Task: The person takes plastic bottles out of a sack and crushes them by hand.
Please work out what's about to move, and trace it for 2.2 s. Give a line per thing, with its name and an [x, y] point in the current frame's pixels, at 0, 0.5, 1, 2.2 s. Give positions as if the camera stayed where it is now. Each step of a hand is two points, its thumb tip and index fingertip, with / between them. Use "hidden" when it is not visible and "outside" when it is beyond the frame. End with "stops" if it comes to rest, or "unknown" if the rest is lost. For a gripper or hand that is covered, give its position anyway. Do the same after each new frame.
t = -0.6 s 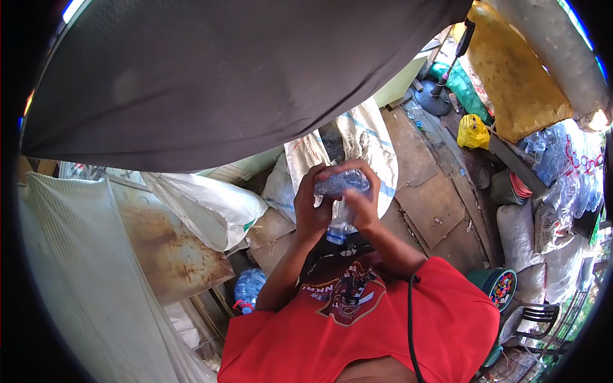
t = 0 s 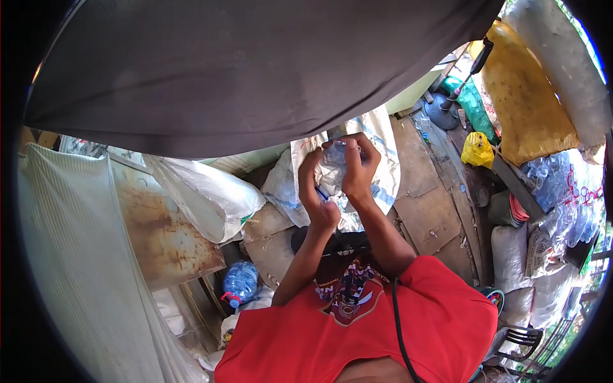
clear plastic bottle: [333, 168] [324, 178] [329, 173] hidden
left hand: [326, 207]/[315, 152] [293, 175]/[304, 165] [307, 164]/[325, 162] [259, 210]/[261, 208]
right hand: [346, 142]/[340, 145] [324, 171]/[316, 163] [332, 160]/[332, 160] [313, 173]/[318, 158]

